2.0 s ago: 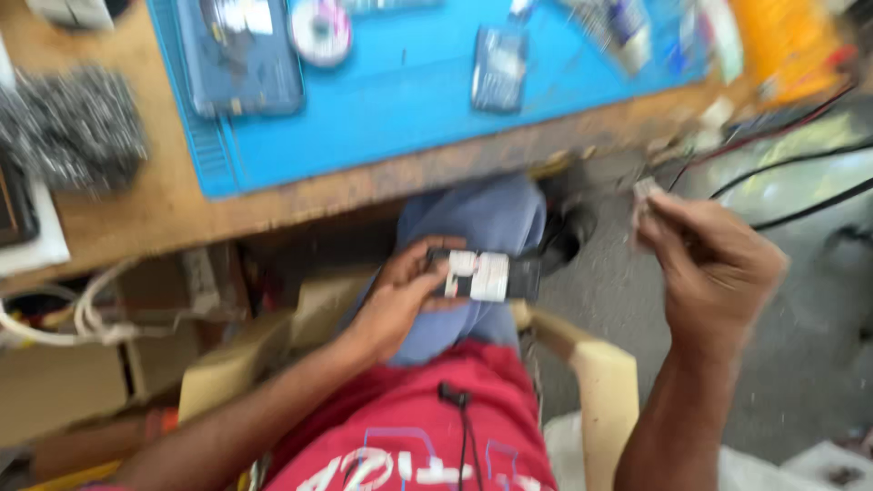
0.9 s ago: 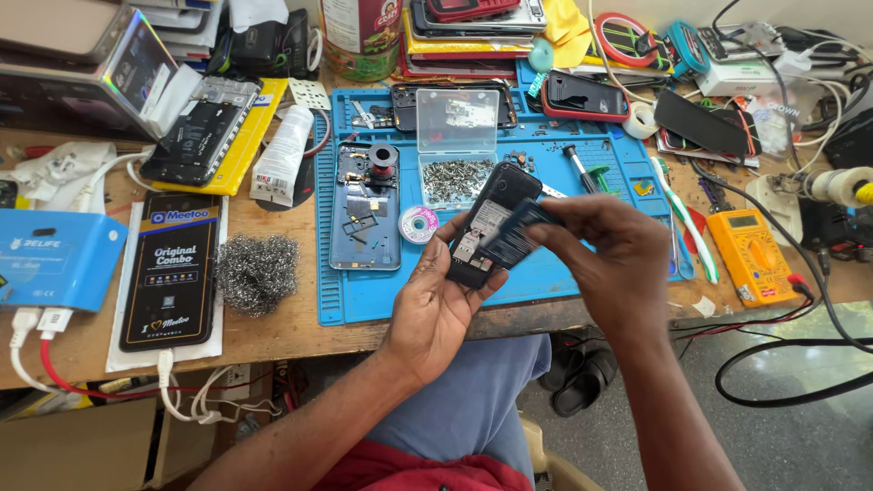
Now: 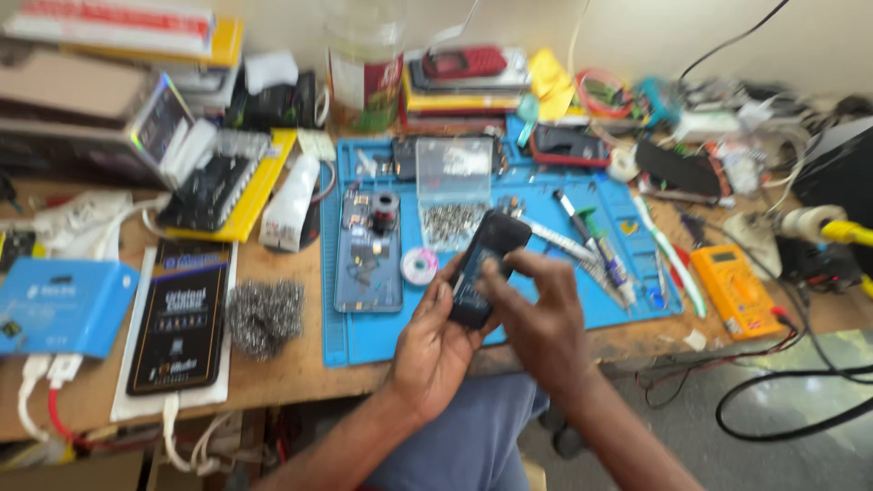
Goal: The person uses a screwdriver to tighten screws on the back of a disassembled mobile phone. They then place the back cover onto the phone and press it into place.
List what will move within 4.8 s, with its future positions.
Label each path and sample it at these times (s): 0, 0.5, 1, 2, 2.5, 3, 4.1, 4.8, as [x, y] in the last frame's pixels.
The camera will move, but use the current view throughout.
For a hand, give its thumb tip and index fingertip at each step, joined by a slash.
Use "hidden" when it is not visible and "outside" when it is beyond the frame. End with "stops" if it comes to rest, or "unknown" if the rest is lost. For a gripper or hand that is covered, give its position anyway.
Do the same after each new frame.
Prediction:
black keypad phone: [486, 269] [482, 287] [422, 280] [472, 255] [468, 254] [472, 251] [484, 260] [464, 265]
dark blue phone battery: [479, 278] [479, 298] [425, 288] [474, 262] [472, 260] hidden hidden hidden
black phone back cover: [569, 143] [569, 143] [569, 143] [598, 80] [540, 162] [475, 254] [485, 260] [464, 265]
left hand: [439, 284]/[464, 251] [462, 310]/[474, 282] [412, 286]/[423, 259] [442, 249]/[472, 233] [451, 261]/[451, 226] [452, 265]/[454, 231] [470, 233]/[474, 228] [439, 244]/[468, 235]
right hand: [482, 289]/[479, 260] [483, 316]/[506, 260] [622, 156]/[619, 143] [621, 78]/[628, 75] [498, 256]/[497, 233] [463, 298]/[468, 257] [493, 291]/[494, 261] [503, 281]/[491, 267]

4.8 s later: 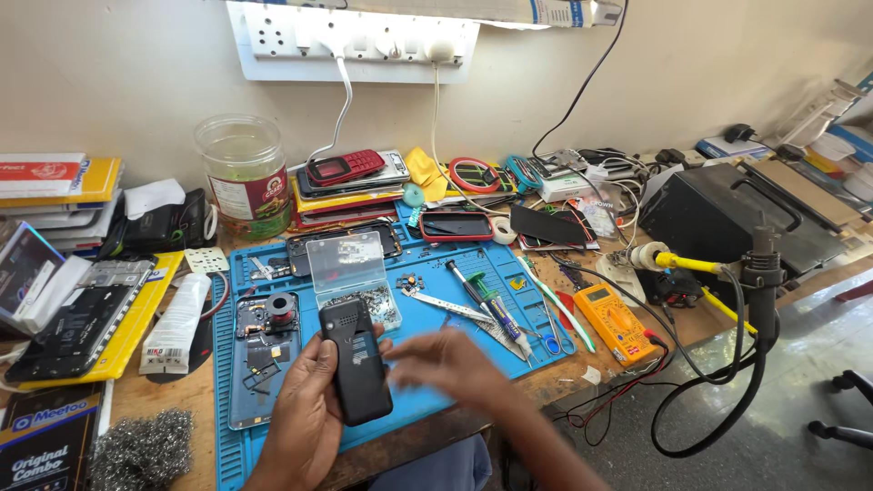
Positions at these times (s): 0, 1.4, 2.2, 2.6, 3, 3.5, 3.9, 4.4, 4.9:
left hand: [326, 345]/[358, 328] [342, 350]/[359, 327] [371, 368]/[364, 332] [360, 361]/[368, 334] [344, 350]/[365, 327] [351, 356]/[363, 327] [353, 356]/[364, 328] [353, 356]/[363, 327] [361, 362]/[362, 326]
right hand: [401, 366]/[391, 352] [384, 337]/[383, 305] [376, 344]/[374, 308] [376, 350]/[369, 313] [373, 367]/[374, 306] [373, 359]/[378, 312] [373, 356]/[378, 313] [374, 356]/[377, 314] [374, 359]/[378, 305]

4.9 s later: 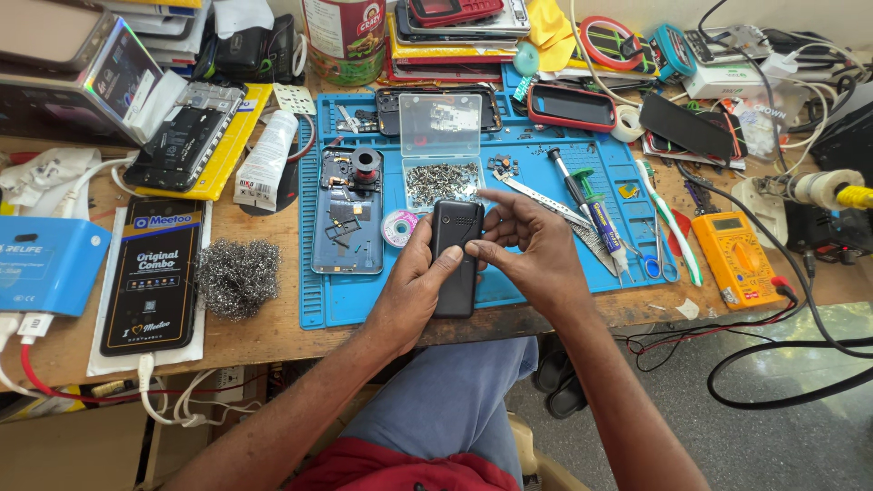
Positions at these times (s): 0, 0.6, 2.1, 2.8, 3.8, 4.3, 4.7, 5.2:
black keypad phone: [456, 258] [459, 255] [425, 252] [561, 330] [460, 238] [462, 238] [494, 235] [545, 272]
black phone back cover: [456, 258] [459, 255] [425, 252] [560, 333] [460, 238] [462, 238] [492, 238] hidden
left hand: [458, 248]/[461, 212] [448, 257]/[464, 211] [407, 252]/[411, 212] [576, 309]/[574, 288] [426, 204]/[453, 200] [411, 200]/[467, 194] [469, 216]/[456, 181] [522, 260]/[528, 226]
right hand: [470, 248]/[483, 192] [475, 242]/[484, 200] [494, 261]/[499, 226] [569, 342]/[582, 312] [584, 118]/[585, 108] [579, 111]/[582, 101] [502, 267]/[508, 221] [572, 304]/[544, 273]

